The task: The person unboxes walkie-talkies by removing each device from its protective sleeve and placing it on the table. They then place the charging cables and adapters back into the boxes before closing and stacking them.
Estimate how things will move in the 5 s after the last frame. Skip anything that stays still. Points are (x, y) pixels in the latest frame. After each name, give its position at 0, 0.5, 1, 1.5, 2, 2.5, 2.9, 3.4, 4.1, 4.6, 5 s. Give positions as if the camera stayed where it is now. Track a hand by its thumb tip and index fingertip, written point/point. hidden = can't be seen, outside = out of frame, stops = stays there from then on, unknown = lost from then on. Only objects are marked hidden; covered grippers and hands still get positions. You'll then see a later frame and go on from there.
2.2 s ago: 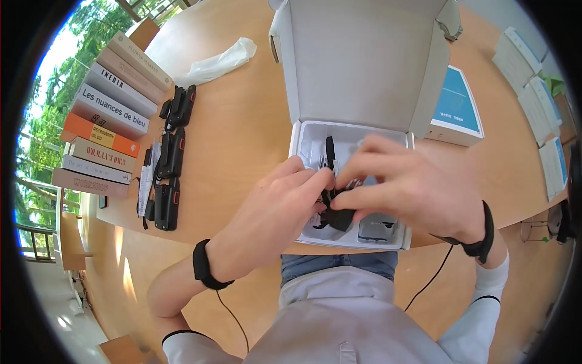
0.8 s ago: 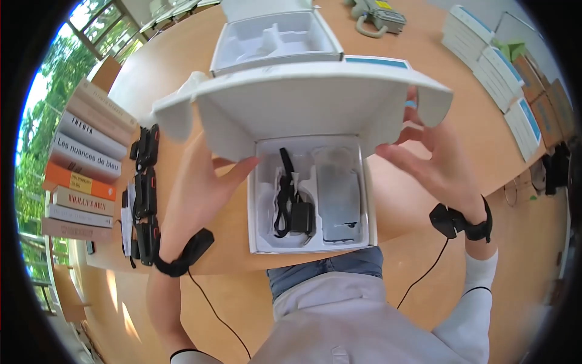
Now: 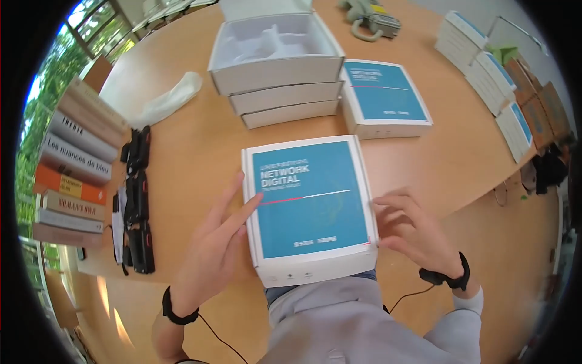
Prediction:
white and teal radio box: (309, 205) (300, 215) (310, 202) (423, 104) (386, 83) (390, 75) stops
white and teal radio box: (276, 53) (276, 53) (276, 53) (276, 53) (276, 53) (277, 48) (304, 120) (308, 173) (303, 183) (296, 169) (296, 169)
black walkie-talkie: (138, 148) (138, 148) (138, 148) (138, 148) (138, 148) (138, 148) (138, 148) (138, 148) (145, 139) (296, 251) (376, 219)
white translucent sleeve: (170, 100) (170, 100) (170, 100) (170, 100) (170, 100) (170, 100) (170, 100) (170, 100) (170, 100) (170, 100) (187, 91)
left hand: (238, 240)/(259, 197) (257, 283)/(243, 232) (265, 277)/(271, 233) (373, 169)/(398, 130) (346, 106)/(365, 67) (259, 72)/(261, 54) (272, 239)/(282, 206) (239, 238)/(230, 211) (149, 149)/(137, 128) (273, 277)/(280, 211) (181, 89)/(187, 80)
right hand: (379, 247)/(373, 202) (387, 266)/(381, 219) (374, 249)/(360, 215) (454, 174)/(464, 130) (429, 130)/(428, 92) (404, 145)/(405, 110) (368, 211)/(366, 190) (352, 251)/(354, 236) (363, 250)/(365, 226) (302, 278)/(269, 222) (376, 240)/(375, 204)

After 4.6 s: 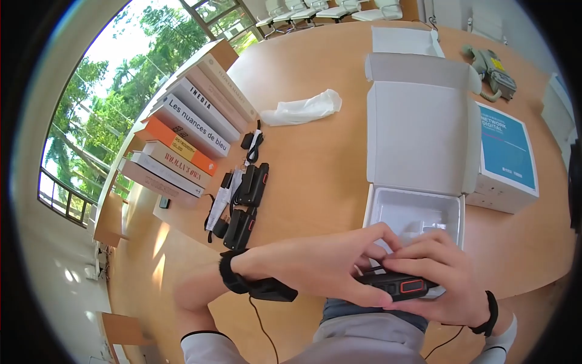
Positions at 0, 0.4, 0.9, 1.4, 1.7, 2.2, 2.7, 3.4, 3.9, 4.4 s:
black walkie-talkie: (398, 286) (460, 280) (429, 266) (411, 267) (411, 268) (390, 268) (389, 256) (425, 265) (428, 245) (423, 256)
white translucent sleeve: (303, 109) (325, 105) (331, 161) (348, 227) (364, 223) (343, 247) (365, 234) (407, 260) (422, 251) (437, 253)
left hand: (373, 300)/(396, 249) (322, 103)/(328, 96) (331, 165)/(327, 148) (362, 261)/(356, 229) (361, 272)/(360, 255) (371, 291)/(369, 281) (372, 285)/(377, 281) (401, 281)/(443, 230) (432, 272)/(445, 218) (418, 291)/(430, 221)
right hand: (391, 308)/(394, 257) (454, 297)/(465, 267) (432, 287)/(436, 251) (414, 281)/(417, 253) (406, 287)/(418, 257) (382, 293)/(400, 256) (397, 284)/(405, 254) (421, 294)/(435, 257) (432, 263)/(450, 257) (479, 250)/(504, 228)

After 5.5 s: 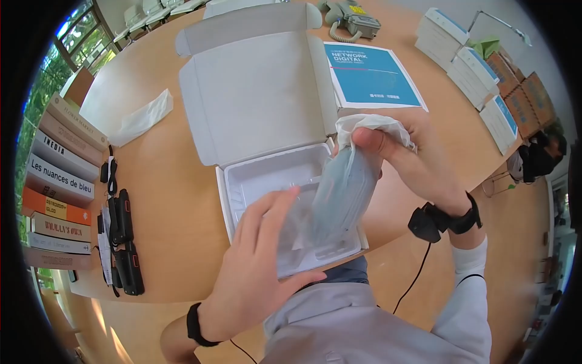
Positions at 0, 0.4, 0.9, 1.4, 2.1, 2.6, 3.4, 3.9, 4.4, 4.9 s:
white and teal radio box: (284, 191) (284, 191) (284, 191) (284, 191) (284, 191) (284, 191) (284, 191) (284, 191) (293, 198) (303, 201)
black walkie-talkie: (344, 196) (327, 216) (320, 213) (326, 212) stops
white translucent sleeve: (348, 182) (323, 205) (313, 208) (319, 205) stops
black charger and cable bundle: (109, 173) (109, 173) (109, 173) (106, 175) (93, 159) (252, 225) (276, 228) (273, 232) stops
left hand: (319, 274)/(294, 191) (305, 269)/(332, 226) (309, 262)/(325, 222) (107, 160)/(95, 150) (100, 153)/(95, 152) (273, 232)/(255, 199) (257, 238)/(267, 204) (239, 224)/(230, 197) (211, 152)/(197, 128) (235, 223)/(224, 177)
right hand: (350, 141)/(341, 142) (324, 179)/(308, 174) (334, 195)/(302, 185) (347, 216)/(316, 210) (368, 205)/(350, 199) (311, 243)/(297, 229) (318, 233)/(301, 221) (357, 223)/(328, 212) (383, 182)/(379, 136) (370, 184)/(366, 141)

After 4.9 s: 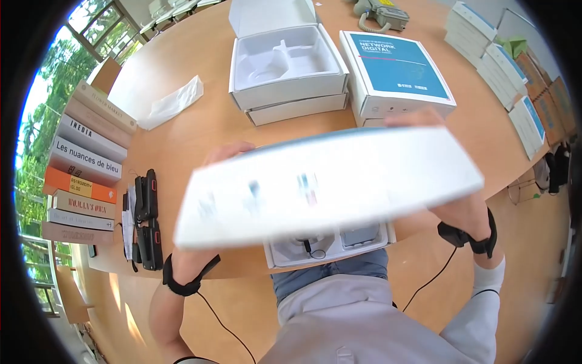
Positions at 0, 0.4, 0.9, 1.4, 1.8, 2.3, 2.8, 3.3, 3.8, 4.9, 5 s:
white and teal radio box: (327, 187) (322, 203) (326, 205) (322, 197) (321, 198) (405, 46) (399, 53) stops
white cardboard box with tray: (286, 64) (286, 64) (286, 64) (286, 64) (286, 64) (286, 64) (288, 57) (292, 113) (300, 165) (298, 155) (298, 155)
black walkie-talkie: (146, 196) (146, 196) (146, 196) (146, 196) (146, 196) (146, 196) (146, 196) (146, 196) (146, 196) (290, 236) (318, 233)
left hand: (258, 203)/(250, 158) (233, 228)/(262, 188) (279, 288)/(265, 235) (284, 271)/(280, 219) (275, 282)/(290, 243) (371, 105)/(396, 50) (283, 81)/(282, 45) (257, 198)/(258, 181) (279, 259)/(280, 239) (243, 266)/(253, 179) (265, 256)/(272, 181)
right hand: (394, 172)/(390, 127) (398, 242)/(390, 208) (397, 261)/(393, 212) (380, 248)/(371, 196) (399, 249)/(384, 218) (466, 114)/(465, 61) (476, 111)/(482, 81) (356, 177)/(333, 154) (353, 239)/(336, 223) (281, 266)/(236, 204) (309, 256)/(277, 206)

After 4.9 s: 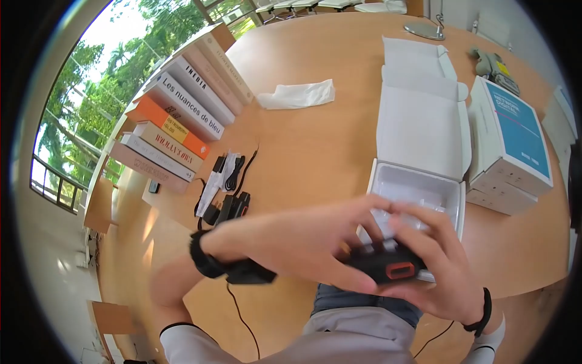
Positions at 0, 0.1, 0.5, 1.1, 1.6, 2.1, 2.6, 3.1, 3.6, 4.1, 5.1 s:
black walkie-talkie: (382, 264) (406, 270) (430, 281) (391, 258) (406, 270) (404, 275) (388, 263) (382, 257) (400, 252) (401, 256) (395, 271)
white translucent sleeve: (297, 95) (297, 95) (321, 90) (343, 192) (359, 224) (353, 222) (331, 233) (347, 235) (383, 265) (395, 272) (407, 270)
left hand: (360, 280)/(390, 210) (382, 277)/(402, 217) (328, 96)/(317, 87) (350, 229)/(347, 222) (352, 266)/(355, 256) (352, 276)/(356, 280) (360, 277)/(368, 275) (366, 289)/(378, 284) (394, 284)/(432, 226) (407, 292)/(421, 228) (389, 299)/(399, 256)
right hand: (384, 289)/(388, 231) (403, 288)/(407, 241) (429, 305)/(442, 263) (402, 282)/(408, 240) (410, 294)/(422, 257) (399, 300)/(415, 264) (387, 293)/(406, 257) (383, 297)/(407, 254) (411, 281)/(449, 258) (426, 261)/(443, 262) (478, 279)/(499, 220)

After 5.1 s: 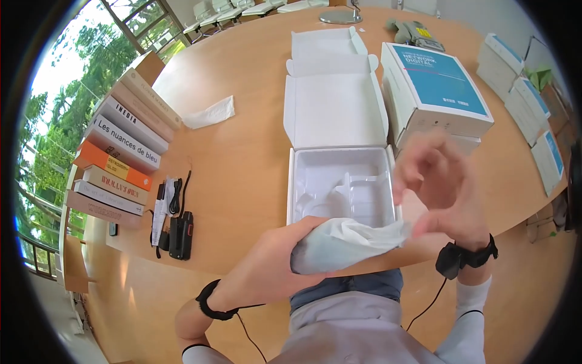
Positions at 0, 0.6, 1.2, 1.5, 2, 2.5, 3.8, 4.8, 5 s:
black walkie-talkie: (332, 248) (348, 250) (376, 209) (367, 204) (369, 216) stops
white translucent sleeve: (344, 244) (360, 242) (379, 198) (367, 196) (368, 211) stops
black charger and cable bundle: (172, 195) (172, 195) (172, 195) (172, 195) (172, 195) (173, 192) (180, 176) (328, 200) (326, 196)
left hand: (333, 277)/(330, 233) (354, 282)/(348, 233) (331, 254)/(351, 208) (344, 252)/(371, 220) (298, 250)/(300, 209) (181, 194)/(164, 173) (190, 172)/(188, 155) (329, 243)/(334, 217) (328, 237)/(332, 220)
right hand: (410, 232)/(412, 164) (372, 238)/(356, 215) (394, 174)/(371, 164) (382, 178)/(358, 160) (380, 181)/(357, 167) (390, 209)/(375, 201) (396, 218)/(379, 206) (378, 209)/(362, 194) (371, 199)/(358, 188)

